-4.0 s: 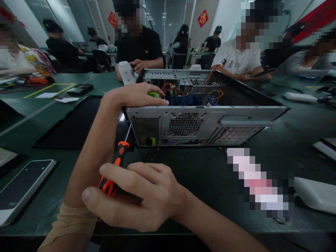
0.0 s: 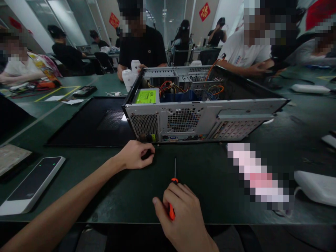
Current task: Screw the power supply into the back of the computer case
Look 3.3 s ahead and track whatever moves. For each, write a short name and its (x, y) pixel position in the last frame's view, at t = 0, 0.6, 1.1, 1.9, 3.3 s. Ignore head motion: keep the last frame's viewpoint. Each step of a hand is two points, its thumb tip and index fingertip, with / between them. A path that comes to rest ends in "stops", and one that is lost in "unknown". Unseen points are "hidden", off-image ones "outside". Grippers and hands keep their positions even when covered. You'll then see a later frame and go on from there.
orange and black screwdriver: (174, 186) (168, 197) (160, 196) (155, 199) (136, 183)
small metal screw: hidden (152, 153) (149, 157) (144, 161) (143, 150)
left hand: (151, 155)/(152, 155) (152, 152)/(152, 154) (148, 155)/(151, 155) (142, 160)/(144, 160) (145, 147)/(147, 154)
right hand: (158, 195)/(166, 211) (164, 223)/(171, 248) (155, 226)/(162, 249) (147, 235)/outside (120, 229)/(119, 215)

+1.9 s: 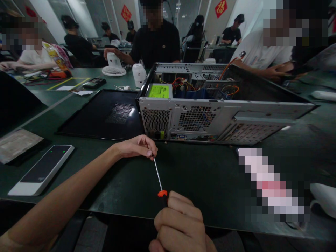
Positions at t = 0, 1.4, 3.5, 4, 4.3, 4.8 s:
orange and black screwdriver: (163, 197) (143, 178) (139, 161) stops
small metal screw: (153, 157) (152, 146) (146, 138) hidden hidden hidden
left hand: (151, 156)/(153, 156) (154, 143)/(155, 150) unknown
right hand: (155, 231)/outside (127, 222)/(126, 208) (130, 187)/(123, 183) (131, 189)/(126, 181) stops

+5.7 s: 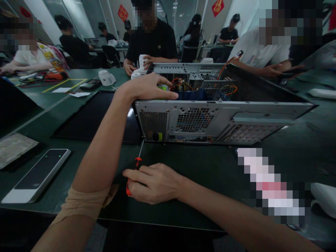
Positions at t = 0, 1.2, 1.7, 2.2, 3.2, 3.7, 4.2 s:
right hand: (130, 194)/(130, 185) (132, 188)/(121, 187) (129, 194)/(126, 186) (128, 185)/(127, 184) (124, 194)/(130, 186) (125, 196)/(131, 187) (125, 192)/(129, 186)

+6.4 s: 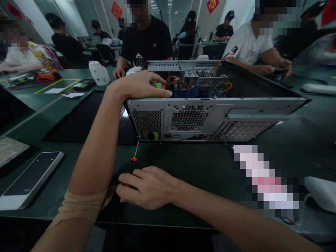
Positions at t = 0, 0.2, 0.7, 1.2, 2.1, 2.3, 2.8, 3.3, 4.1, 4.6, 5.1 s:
right hand: (117, 201)/(120, 188) (118, 203)/(127, 188) (124, 189)/(120, 188) (120, 202)/(127, 188) (123, 192)/(121, 190) (123, 195)/(121, 190) (121, 206)/(120, 193) (121, 202)/(120, 190) (120, 195)/(124, 192) (120, 193)/(120, 191) (121, 201)/(120, 190)

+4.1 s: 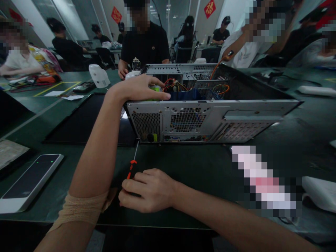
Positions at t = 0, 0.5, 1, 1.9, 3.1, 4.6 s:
right hand: (120, 196)/(124, 193) (119, 195)/(120, 192) (121, 203)/(120, 192) (118, 198)/(121, 193) (120, 196)/(116, 194) (123, 192)/(121, 193)

